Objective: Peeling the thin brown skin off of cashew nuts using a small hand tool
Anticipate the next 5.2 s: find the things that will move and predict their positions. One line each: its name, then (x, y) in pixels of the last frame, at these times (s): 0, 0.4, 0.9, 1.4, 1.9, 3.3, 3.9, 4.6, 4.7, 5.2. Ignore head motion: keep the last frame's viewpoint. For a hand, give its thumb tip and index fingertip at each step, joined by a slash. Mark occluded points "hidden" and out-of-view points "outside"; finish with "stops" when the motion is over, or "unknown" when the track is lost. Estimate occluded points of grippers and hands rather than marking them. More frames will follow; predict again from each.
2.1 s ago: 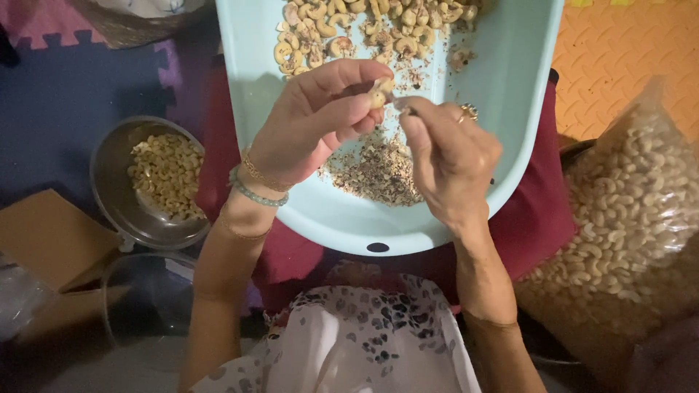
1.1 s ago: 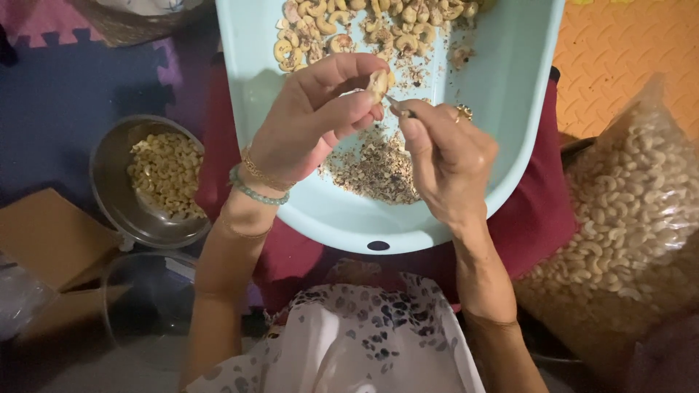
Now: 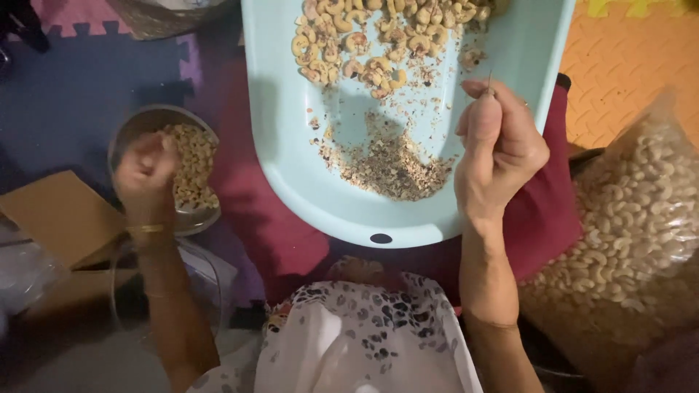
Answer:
small black-handled knife: (488, 93) (492, 96) (493, 97) (481, 95) (451, 90) (427, 110) (458, 106) (435, 110) (434, 109) (419, 106)
cashew nut: hidden hidden hidden hidden (419, 59) (413, 86) (404, 88) stops
left hand: (166, 143)/(162, 140) (178, 138)/(157, 123) outside (356, 16)/(372, 14) (400, 69)/(424, 48) (405, 111)/(414, 75) (397, 114)/(404, 82) (398, 113)/(406, 78) (395, 113)/(406, 79) (392, 112)/(404, 80)
right hand: (484, 101)/(471, 84) (487, 106)/(476, 87) (487, 106)/(475, 89) (475, 105)/(465, 86) (444, 103)/(441, 82) (426, 115)/(419, 105) (458, 111)/(457, 94) (427, 116)/(425, 100) (429, 114)/(424, 99) (427, 116)/(408, 117)

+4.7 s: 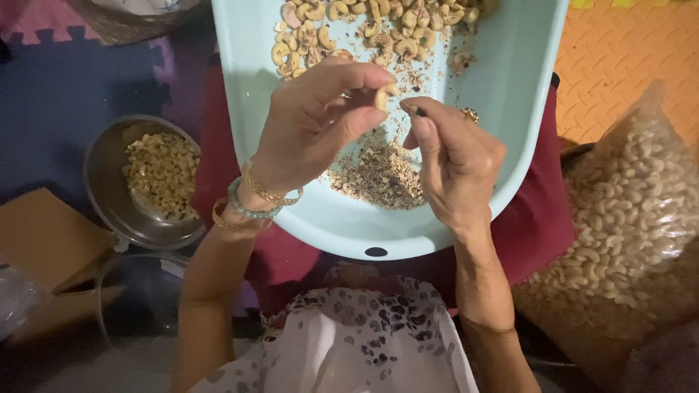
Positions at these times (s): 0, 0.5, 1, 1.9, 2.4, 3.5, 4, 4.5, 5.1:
small black-handled knife: (418, 111) (403, 109) (440, 117) (499, 87) (506, 84) (480, 80) (444, 91) (438, 93) (419, 98)
left hand: (379, 118)/(388, 84) (375, 117)/(386, 85) (364, 104)/(380, 85) (365, 166)/(366, 167) (142, 155)/(139, 152) (396, 106)/(415, 72) (393, 110)/(413, 73) (395, 106)/(403, 79) (391, 106)/(394, 68)
right hand: (413, 117)/(408, 101) (412, 120)/(392, 120) (447, 122)/(423, 125) (512, 94)/(482, 84) (520, 94)/(490, 81) (479, 95)/(458, 85) (421, 111)/(424, 90) (415, 113)/(422, 84) (414, 112)/(416, 85)

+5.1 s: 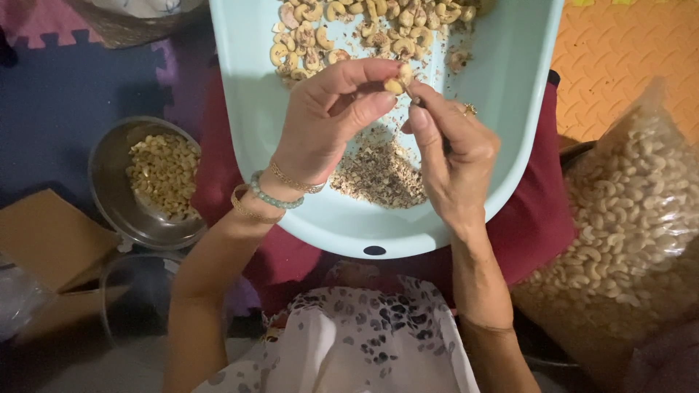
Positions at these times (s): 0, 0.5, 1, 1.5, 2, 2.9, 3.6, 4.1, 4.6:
cashew nut: (399, 82) (395, 78) (392, 84) (383, 72) (384, 75) (383, 78) (381, 82) (383, 76) (387, 80)
left hand: (388, 108)/(390, 70) (389, 102)/(375, 67) (384, 107)/(366, 74) (371, 99)/(355, 65) (374, 100)/(357, 69) (376, 105)/(351, 69) (368, 106)/(344, 71) (370, 104)/(348, 72) (373, 106)/(351, 77)
right hand: (411, 114)/(413, 86) (406, 115)/(408, 90) (410, 105)/(414, 84) (405, 109)/(410, 83) (406, 106)/(410, 85) (406, 110)/(410, 87) (415, 108)/(415, 87) (402, 113)/(405, 91) (417, 97)/(421, 76)

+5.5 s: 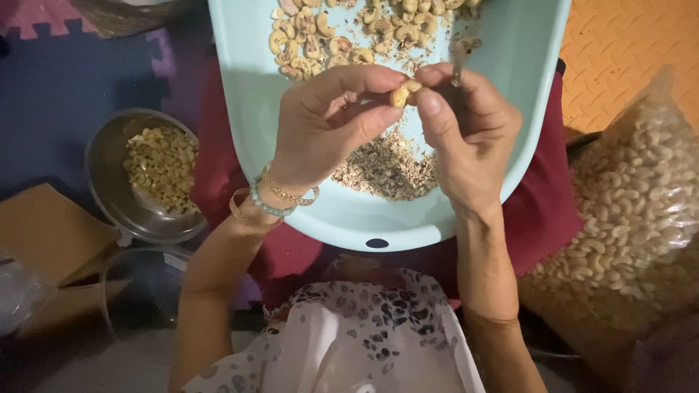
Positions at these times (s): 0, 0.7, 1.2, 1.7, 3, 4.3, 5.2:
small black-handled knife: (457, 82) (457, 70) (485, 65) (482, 63) (416, 91) (404, 124) (406, 126)
cashew nut: (404, 93) (367, 71) hidden hidden hidden hidden hidden
cashew nut: hidden hidden hidden hidden (402, 77) (391, 100) (384, 101)
left hand: (394, 117)/(393, 84) (356, 86)/(350, 64) (143, 176)/(132, 171) outside (391, 101)/(408, 54) (383, 123)/(392, 87) (379, 127)/(385, 91)
right hand: (423, 103)/(427, 73) (456, 87)/(440, 62) (493, 71)/(468, 49) (488, 72)/(465, 47) (421, 105)/(412, 82) (405, 135)/(399, 115) (405, 137)/(400, 117)

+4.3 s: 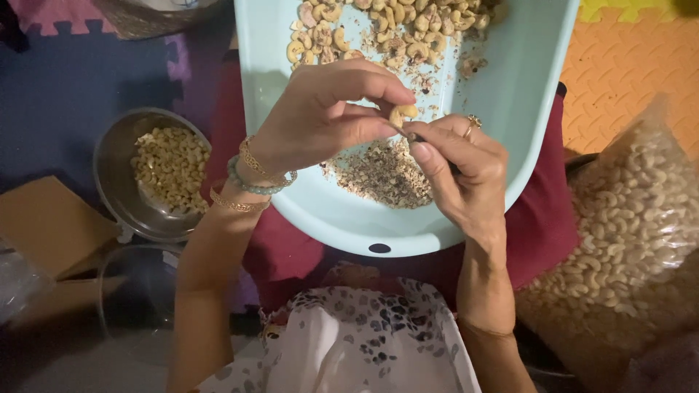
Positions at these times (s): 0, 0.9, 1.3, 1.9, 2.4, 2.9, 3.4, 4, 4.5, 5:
small black-handled knife: (412, 136) (414, 138) (410, 138) (411, 122) (408, 131) (403, 132) (404, 121) (408, 135) (408, 134) (417, 124)
cashew nut: (401, 114) (395, 113) (394, 115) (395, 109) (386, 108) (382, 114) (380, 110) (385, 112) (388, 117) (393, 108)
left hand: (392, 135)/(403, 101) (389, 138)/(397, 105) (389, 139)/(396, 107) (386, 131)/(400, 99) (383, 130)/(393, 92) (379, 139)/(388, 106) (377, 134)/(387, 102) (376, 138)/(386, 98) (381, 142)/(390, 103) (388, 135)/(396, 94)
right hand: (412, 147)/(407, 128) (413, 148)/(408, 129) (410, 148)/(406, 130) (415, 125)/(417, 108) (407, 140)/(403, 124) (401, 140)/(401, 123) (411, 117)/(412, 105) (409, 145)/(403, 128) (406, 138)/(403, 127) (419, 128)/(422, 109)

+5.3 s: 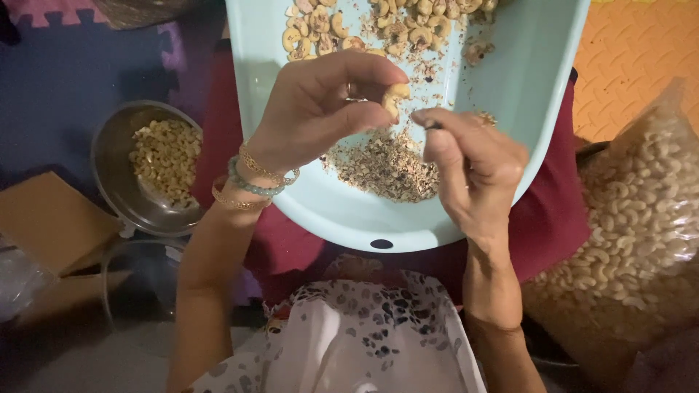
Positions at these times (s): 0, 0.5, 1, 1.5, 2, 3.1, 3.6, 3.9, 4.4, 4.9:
small black-handled knife: (430, 124) (413, 131) (417, 128) (419, 125) (414, 133) (415, 130) (413, 124) (417, 117) (411, 129) (413, 121)
left hand: (385, 127)/(394, 80) (384, 131)/(390, 94) (394, 135)/(398, 95) (403, 129)/(397, 89) (395, 128)/(391, 90) (395, 126)/(392, 92) (395, 128)/(390, 94) (385, 126)/(389, 88) (386, 132)/(383, 88) (393, 126)/(388, 84)
right hand: (429, 130)/(420, 116) (411, 142)/(405, 126) (415, 139)/(410, 122) (420, 136)/(410, 122) (413, 142)/(407, 127) (414, 139)/(408, 127) (412, 125)/(412, 112) (420, 114)/(425, 100) (410, 138)/(407, 122) (413, 124)/(414, 108)

